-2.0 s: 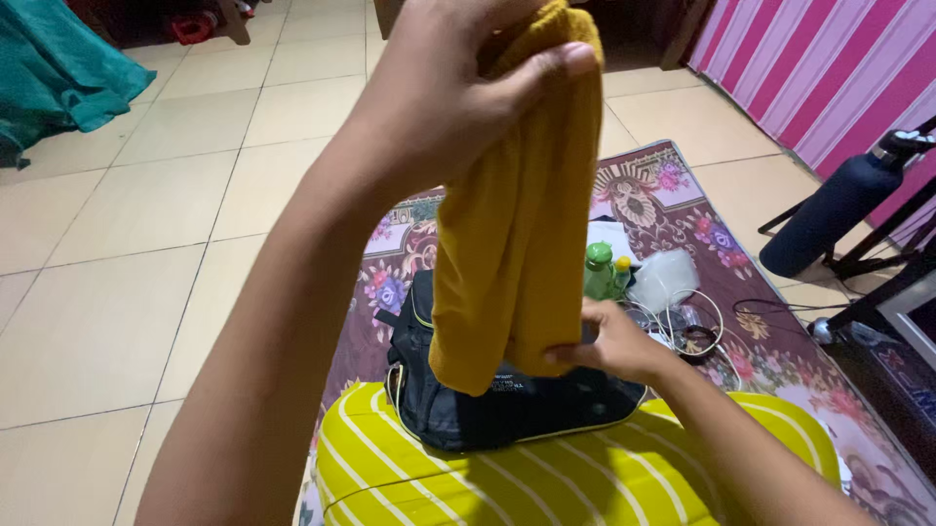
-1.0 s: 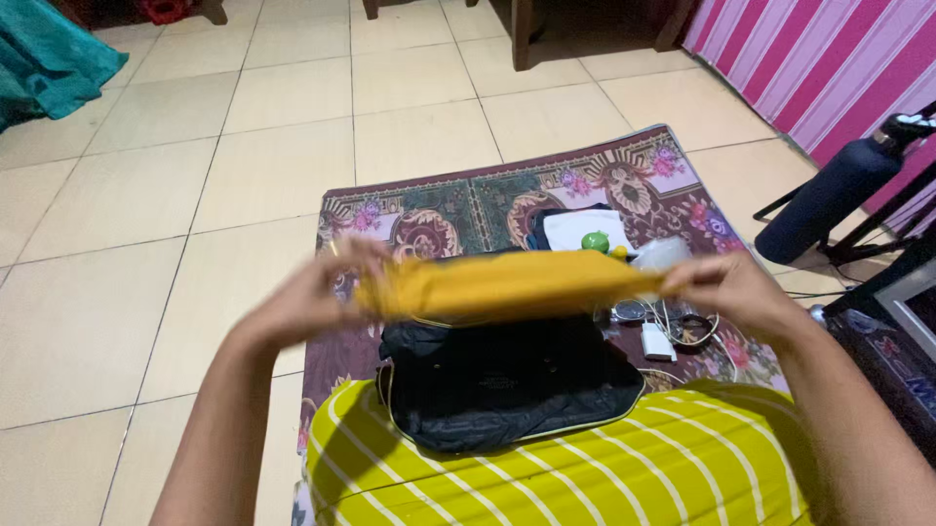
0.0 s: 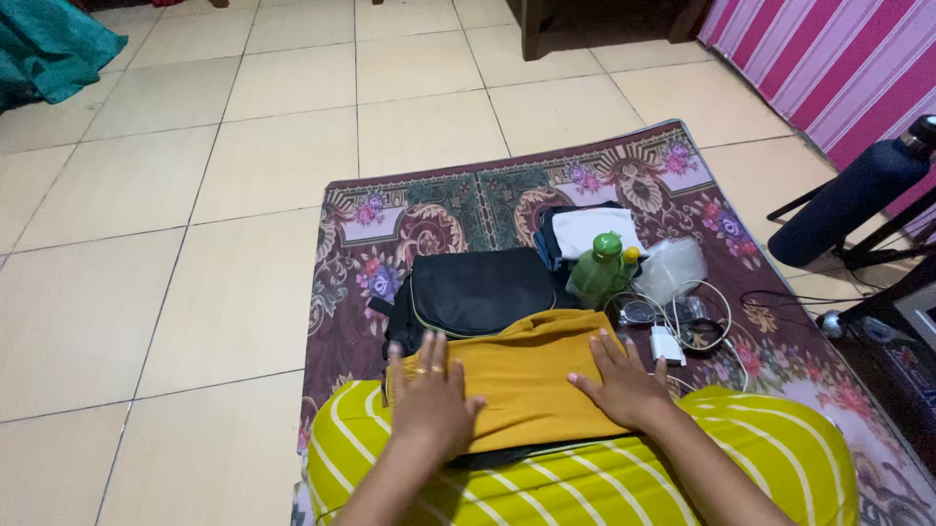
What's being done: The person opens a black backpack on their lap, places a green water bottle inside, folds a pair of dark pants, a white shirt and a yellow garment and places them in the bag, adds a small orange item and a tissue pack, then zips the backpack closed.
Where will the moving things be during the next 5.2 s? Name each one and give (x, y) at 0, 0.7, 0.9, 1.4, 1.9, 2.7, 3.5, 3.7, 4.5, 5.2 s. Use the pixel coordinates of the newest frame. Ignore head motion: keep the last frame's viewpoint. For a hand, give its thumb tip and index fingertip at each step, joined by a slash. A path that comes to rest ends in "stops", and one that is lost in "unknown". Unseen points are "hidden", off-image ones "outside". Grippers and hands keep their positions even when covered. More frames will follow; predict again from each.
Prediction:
mustard yellow garment: (526, 380) (548, 373) (575, 371) (581, 370) (577, 365) (559, 171) (532, 333) (531, 336) (536, 336) (608, 175)
left hand: (477, 398)/(452, 348) (405, 360)/(405, 373) (390, 355)/(400, 342) (469, 345)/(435, 329) (466, 346)/(477, 338) (468, 149)/(476, 139) (482, 295)/(475, 305) (484, 296)/(475, 303) (504, 331)/(513, 312) (553, 176)/(559, 163)
right hand: (572, 377)/(597, 336) (420, 434)/(426, 347) (467, 366)/(477, 352) (526, 392)/(545, 363) (501, 420)/(506, 396) (678, 137)/(668, 118) (582, 302)/(586, 304) (575, 306)/(582, 311) (553, 329)/(584, 288) (680, 170)/(658, 167)

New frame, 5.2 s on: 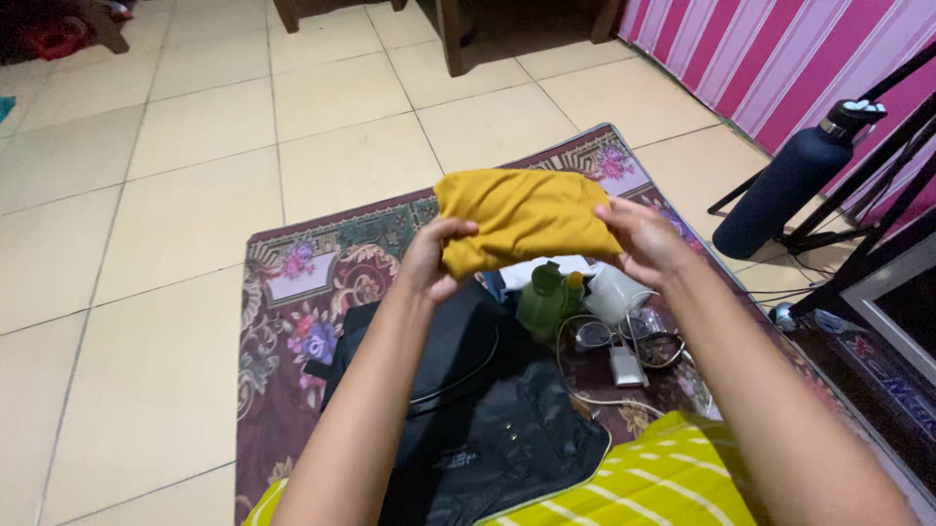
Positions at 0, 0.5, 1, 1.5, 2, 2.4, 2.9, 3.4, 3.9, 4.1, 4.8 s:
mustard yellow garment: (526, 219) (546, 243) (545, 250) stops
black backpack: (461, 409) (461, 409) (461, 409) (461, 409) (442, 387) (440, 385) (455, 391) (470, 390) (464, 410) (452, 415) (465, 411)
white tissue pack with orange and red print: hidden hidden hidden hidden hidden hidden (426, 402) hidden hidden hidden (421, 384)
left hand: (469, 226)/(475, 211) (504, 259)/(506, 237) (479, 266)/(474, 254) (442, 337)/(446, 327) outside/(467, 464) (408, 487)/(421, 469) (366, 369)/(378, 356) (384, 368)/(409, 350) (360, 399)/(375, 356) (328, 393)/(344, 345) (349, 385)/(372, 334)
right hand: (602, 204)/(582, 201) (590, 244)/(592, 224) (616, 251)/(618, 240) (630, 289)/(637, 276) (500, 446)/(492, 434) (487, 469)/(479, 463) outside/(465, 493) (467, 427)/(457, 400) (468, 349)/(466, 327) (466, 334)/(465, 315) (435, 382)/(438, 358)

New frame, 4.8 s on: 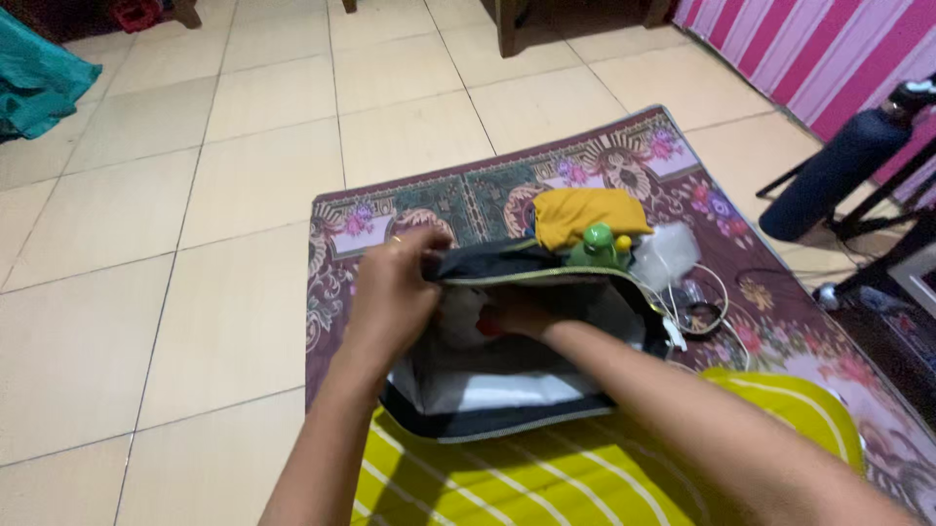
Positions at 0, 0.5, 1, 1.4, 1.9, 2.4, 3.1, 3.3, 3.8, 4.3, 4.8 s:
black backpack: (512, 336) (502, 297) (472, 325) (474, 316) (477, 320) (463, 319) stops
white tissue pack with orange and red print: (471, 316) (479, 287) (486, 333) (490, 366) (496, 402) (531, 391) (546, 364) (588, 321) (692, 270) (666, 282) (664, 289)
left hand: (430, 279)/(451, 236) (460, 365)/(456, 355) (433, 343)/(425, 330) (443, 341)/(436, 324) (441, 365)/(432, 337) (474, 384)/(488, 365) (464, 337)/(500, 337) (517, 291)/(546, 294) (634, 250)/(640, 257) (633, 277)/(642, 270) (638, 283)/(640, 280)
right hand: (483, 315)/(485, 296) (497, 285)/(513, 276) (513, 357)/(518, 341) (539, 384)/(535, 353) (545, 382)/(535, 354) (581, 379)/(562, 359) (613, 323)/(578, 331) (658, 286)/(625, 297) (744, 238)/(708, 257) (703, 261)/(692, 274) (698, 273)/(695, 281)

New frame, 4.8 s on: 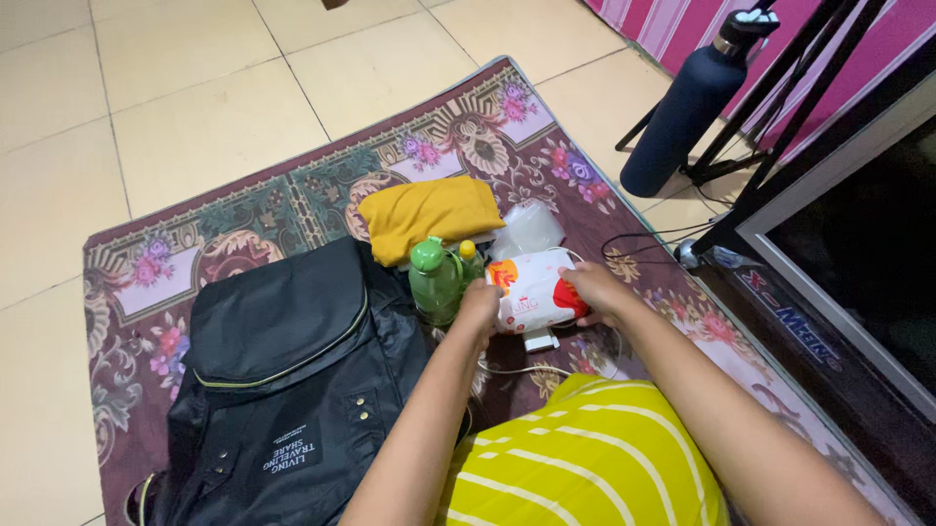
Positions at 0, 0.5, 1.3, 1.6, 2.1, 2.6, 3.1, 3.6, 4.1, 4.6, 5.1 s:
black backpack: (300, 394) (300, 394) (300, 394) (300, 394) (300, 394) (300, 394) (294, 392) (300, 391) (274, 415) (253, 452) (252, 456)
white tissue pack with orange and red print: (534, 291) (565, 238) (429, 180) (431, 206) (432, 201) (420, 199) (430, 201) stops
left hand: (503, 292)/(508, 284) (521, 261)/(509, 230) (385, 183)/(392, 173) (396, 238)/(394, 210) (385, 221)/(370, 203) (350, 254)/(346, 230) (204, 441)/(189, 411) (152, 516)/(167, 473) outside outside outside
right hand: (562, 272)/(563, 277) (612, 224)/(610, 215) (481, 174)/(470, 161) (466, 198)/(462, 184) (478, 190)/(471, 183) (449, 207)/(444, 184) (257, 498)/(242, 469) outside/(216, 521) (221, 496)/(182, 461) outside outside

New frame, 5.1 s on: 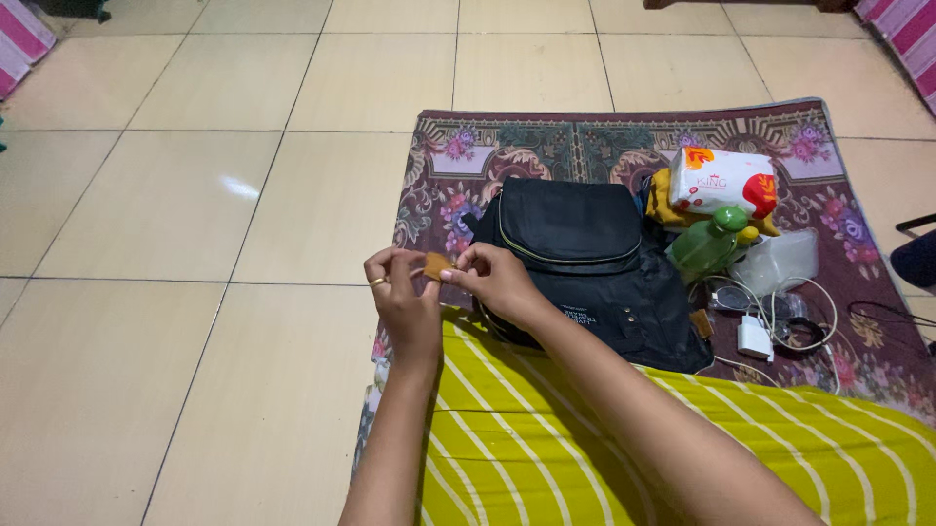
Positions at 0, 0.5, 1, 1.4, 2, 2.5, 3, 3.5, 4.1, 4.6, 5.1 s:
black backpack: (582, 278) (579, 271) (588, 283) (590, 276) (605, 280) (584, 271) (608, 266) (616, 264) (621, 264) (613, 268) (610, 273)
left hand: (432, 282)/(421, 258) (466, 264)/(463, 273) (430, 255)/(436, 263) (428, 246)/(428, 250) (519, 254)/(493, 215) (715, 377)/(726, 344) (728, 355)/(728, 329) (771, 320)/(747, 308) (762, 308)/(751, 308) (765, 316)/(749, 309) (754, 323)/(738, 315)
right hand: (447, 274)/(460, 276) (467, 265)/(472, 273) (524, 315)/(533, 319) (602, 342)/(614, 345) (744, 315)/(741, 313) (704, 342)/(685, 335) (751, 330)/(751, 333) (760, 299)/(750, 311) (765, 292)/(754, 304) (759, 296)/(752, 311) (769, 293)/(766, 309)

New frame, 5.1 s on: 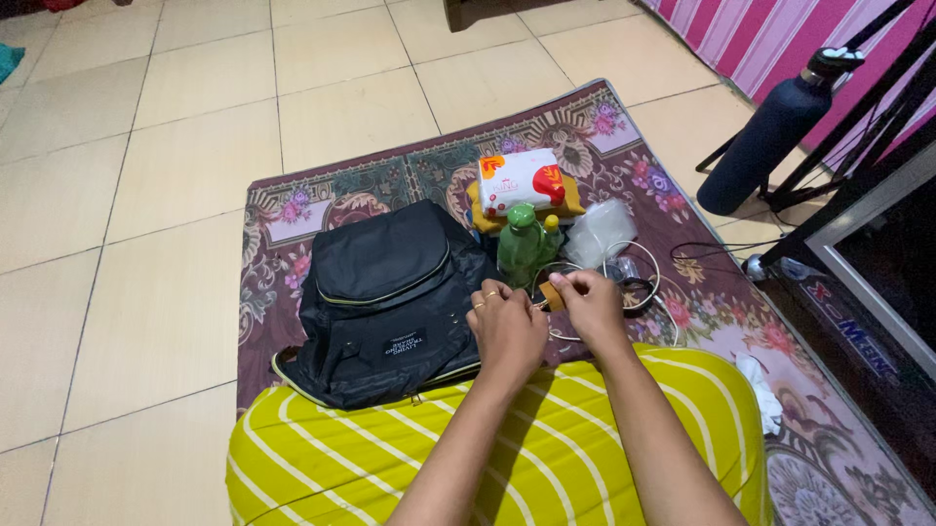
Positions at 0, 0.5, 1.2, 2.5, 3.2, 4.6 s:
black backpack: (395, 310) (394, 308) (392, 305) (410, 298) (412, 297) (393, 270)
left hand: (536, 312)/(525, 308) (524, 323)/(517, 319) (519, 333)/(510, 330) (485, 361)/(477, 356) (439, 384)/(433, 339) (391, 296)/(398, 270)
right hand: (555, 276)/(563, 289) (561, 272)/(567, 284) (545, 296)/(552, 304) (556, 279)/(558, 290) (564, 273)/(563, 281) (478, 326)/(477, 315)

